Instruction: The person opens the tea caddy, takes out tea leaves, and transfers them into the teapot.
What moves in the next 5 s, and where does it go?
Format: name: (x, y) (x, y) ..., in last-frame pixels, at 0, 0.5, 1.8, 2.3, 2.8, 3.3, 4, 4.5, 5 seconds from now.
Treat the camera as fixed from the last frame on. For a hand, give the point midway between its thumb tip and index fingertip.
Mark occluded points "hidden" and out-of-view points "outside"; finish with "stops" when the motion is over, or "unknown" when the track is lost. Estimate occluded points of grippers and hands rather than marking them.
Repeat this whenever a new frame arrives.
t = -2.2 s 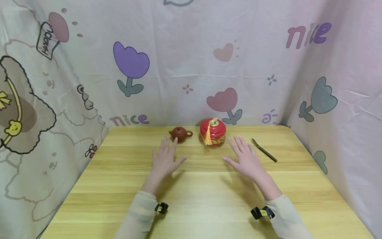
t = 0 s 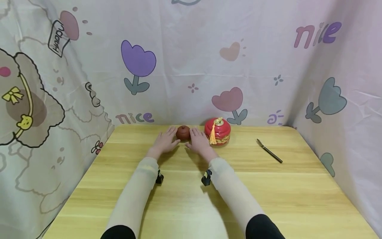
brown clay teapot: (183, 134) (185, 139) (196, 153) (201, 155) (207, 159) stops
brown clay teapot lid: (183, 129) (185, 134) (196, 148) (201, 151) (208, 155) stops
right hand: (184, 137) (186, 141) (199, 158) (205, 162) (212, 166) (216, 167) (210, 152) (205, 155) (207, 156)

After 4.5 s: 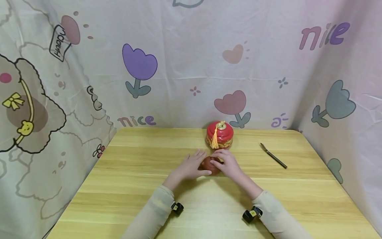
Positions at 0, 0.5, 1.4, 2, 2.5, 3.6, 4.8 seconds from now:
brown clay teapot lid: (211, 161) (211, 160) (214, 159) (229, 159) (240, 163) (244, 169) (245, 169)
right hand: (207, 160) (209, 161) (212, 159) (227, 159) (238, 163) (242, 168) (244, 169)

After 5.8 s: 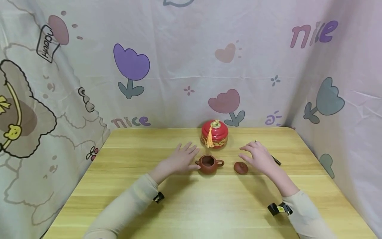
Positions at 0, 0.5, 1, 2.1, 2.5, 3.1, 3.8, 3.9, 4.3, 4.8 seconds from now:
red tea caddy lid with gold tassel: (215, 127) (215, 127) (215, 127) (216, 127) (216, 127) (216, 127) (216, 125) (215, 125) (212, 125) (205, 125)
left hand: (197, 159) (202, 144) (202, 132) (212, 125) (212, 125) (211, 125) (211, 122) (210, 122) (207, 122) (198, 123)
right hand: (237, 153) (229, 138) (221, 133) (218, 131) (218, 131) unknown

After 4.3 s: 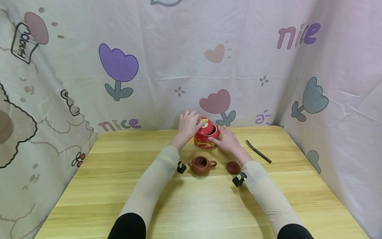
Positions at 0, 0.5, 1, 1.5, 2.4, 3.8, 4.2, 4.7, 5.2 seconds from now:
red tea caddy lid with gold tassel: (204, 125) (196, 126) (187, 130) (181, 136) (176, 144) (175, 146) stops
left hand: (198, 123) (189, 124) (179, 128) (174, 135) (170, 141) (166, 144) (169, 141) (179, 137) unknown

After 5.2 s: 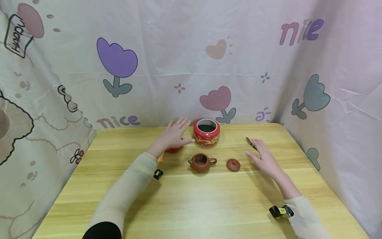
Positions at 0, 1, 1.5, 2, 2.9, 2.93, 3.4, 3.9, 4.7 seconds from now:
dark long-handled tea scoop: (254, 145) (254, 145) (260, 150) (260, 149) (262, 148) (262, 148) (260, 144) (255, 139) (233, 128)
right hand: (247, 147) (268, 151) (267, 157) (267, 161) (274, 155) (274, 154) (273, 151) (268, 143) (244, 130)

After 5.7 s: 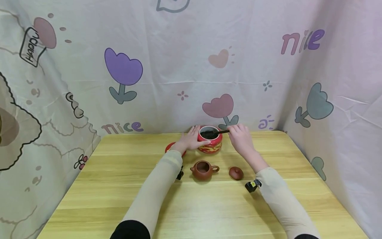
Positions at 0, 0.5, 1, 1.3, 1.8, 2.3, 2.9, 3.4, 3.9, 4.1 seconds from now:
right hand: (225, 131) (219, 130) (216, 129) (216, 130) (219, 132) (218, 132) (224, 132) (229, 132) (231, 133) (232, 133)

